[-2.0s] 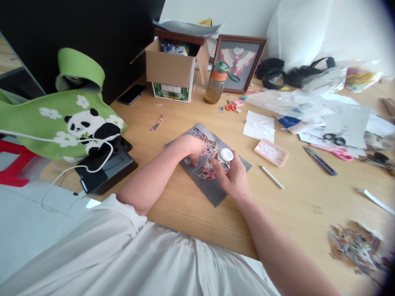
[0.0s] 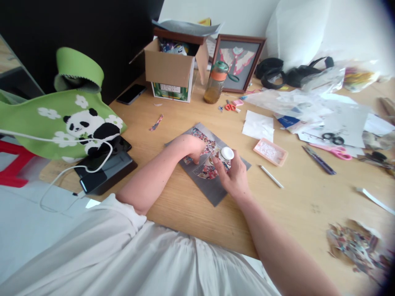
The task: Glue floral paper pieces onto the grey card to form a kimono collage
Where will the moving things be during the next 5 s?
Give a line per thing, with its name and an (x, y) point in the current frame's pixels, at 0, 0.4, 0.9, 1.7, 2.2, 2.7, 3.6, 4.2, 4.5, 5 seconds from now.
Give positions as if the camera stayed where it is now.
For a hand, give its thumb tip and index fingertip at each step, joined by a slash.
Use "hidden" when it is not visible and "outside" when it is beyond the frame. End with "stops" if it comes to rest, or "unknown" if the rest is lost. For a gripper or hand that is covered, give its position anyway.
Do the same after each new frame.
white glue bottle: (225, 156) (225, 156) (228, 154) (228, 154) (230, 152) (228, 152) (232, 150) stops
right hand: (215, 158)/(223, 161) (215, 158)/(223, 159) (217, 155)/(223, 155) (218, 155)/(225, 156) (220, 154)/(226, 155) (218, 153)/(225, 155) (221, 151)/(228, 154) (222, 150)/(228, 153) stops

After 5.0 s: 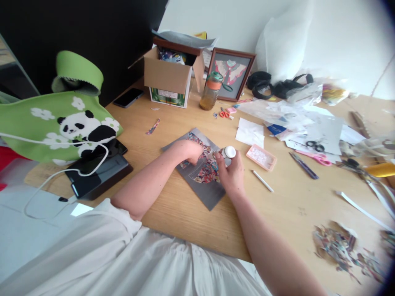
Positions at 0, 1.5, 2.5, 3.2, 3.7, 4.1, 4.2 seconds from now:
white glue bottle: (227, 154) (226, 155) (223, 159) (222, 160) (216, 164) stops
right hand: (218, 154)/(222, 155) (217, 155)/(222, 158) (213, 159)/(219, 162) (212, 160)/(218, 163) (206, 165)/(212, 167) stops

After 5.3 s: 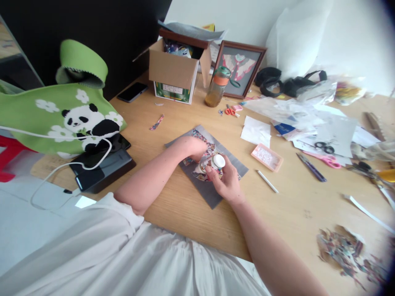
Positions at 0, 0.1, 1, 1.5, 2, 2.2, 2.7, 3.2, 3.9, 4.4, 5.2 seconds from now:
white glue bottle: (216, 164) (217, 164) (218, 164) (221, 162) (235, 156) (246, 153) (229, 156) (246, 146) (233, 134) stops
narrow floral paper strip: (157, 123) (157, 123) (157, 123) (157, 123) (157, 123) (157, 123) (157, 123) (157, 123) (157, 123) (154, 119) (207, 153)
left hand: (200, 162)/(197, 161) (200, 162)/(196, 161) (199, 162)/(196, 161) (198, 162)/(197, 161) (198, 163)/(196, 160) (198, 162)/(196, 159) (198, 162)/(196, 159) (195, 147)/(189, 145) (156, 130)/(153, 126) (154, 133)/(152, 124) (201, 158)/(204, 155)
right hand: (206, 167)/(213, 166) (206, 167)/(213, 166) (207, 167)/(213, 167) (211, 164)/(218, 168) (232, 154)/(231, 160) (251, 148)/(248, 156) (223, 154)/(223, 157) (246, 144)/(248, 145) (204, 126)/(204, 122) (159, 121)/(159, 117) (217, 155)/(215, 156)

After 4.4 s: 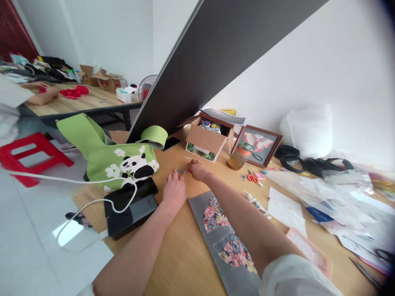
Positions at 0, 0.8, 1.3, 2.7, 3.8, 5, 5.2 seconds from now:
narrow floral paper strip: (183, 172) (236, 227) (241, 227) (233, 230) (231, 236) stops
left hand: (182, 186)/(181, 176) (228, 231)/(230, 228) (227, 233)/(240, 226) (226, 237)/(225, 244) (221, 247)/(220, 252) (225, 247)/(223, 248) (225, 246)/(223, 248)
right hand: (186, 173)/(187, 170) (247, 233)/(244, 234) (247, 231)/(247, 227) (242, 227)/(239, 227) (239, 231)/(238, 231) stops

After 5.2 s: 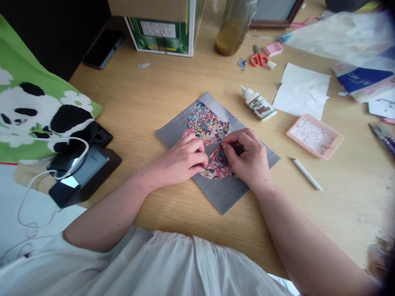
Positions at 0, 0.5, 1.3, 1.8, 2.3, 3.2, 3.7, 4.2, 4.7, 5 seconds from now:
left hand: (206, 167)/(204, 168) (205, 168)/(211, 168) (206, 167)/(210, 170) (200, 156)/(208, 160) (197, 190)/(204, 182) (201, 188)/(205, 180) (205, 191)/(208, 171) (209, 192)/(208, 170) (210, 170)/(215, 161) (209, 169)/(215, 161)

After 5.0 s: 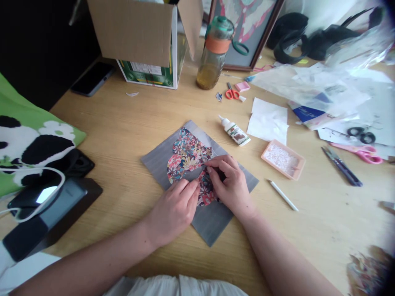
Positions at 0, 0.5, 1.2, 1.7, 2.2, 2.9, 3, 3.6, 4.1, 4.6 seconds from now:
narrow floral paper strip: (202, 175) (204, 173) (206, 171) (206, 172) (207, 172) (197, 182) (197, 182) (200, 184) (212, 205) (212, 205)
grey card with floral kimono collage: (200, 178) (200, 178) (200, 178) (200, 178) (200, 178) (200, 178) (200, 178) (203, 184) (203, 190) (203, 190)
left hand: (194, 197)/(200, 187) (195, 196)/(203, 180) (193, 195)/(204, 179) (193, 194)/(204, 178) (194, 192)/(205, 176) (176, 182)/(191, 181) (173, 181)/(189, 181) (163, 174)/(163, 157) (178, 207)/(180, 197) (197, 184)/(209, 188)
right hand: (212, 167)/(205, 167) (221, 170)/(210, 168) (218, 171)/(206, 169) (219, 171)/(207, 168) (220, 171)/(208, 169) (219, 172)/(207, 166) (218, 170)/(207, 163) (211, 203)/(230, 173) (236, 218)/(230, 198) (220, 235)/(215, 214)

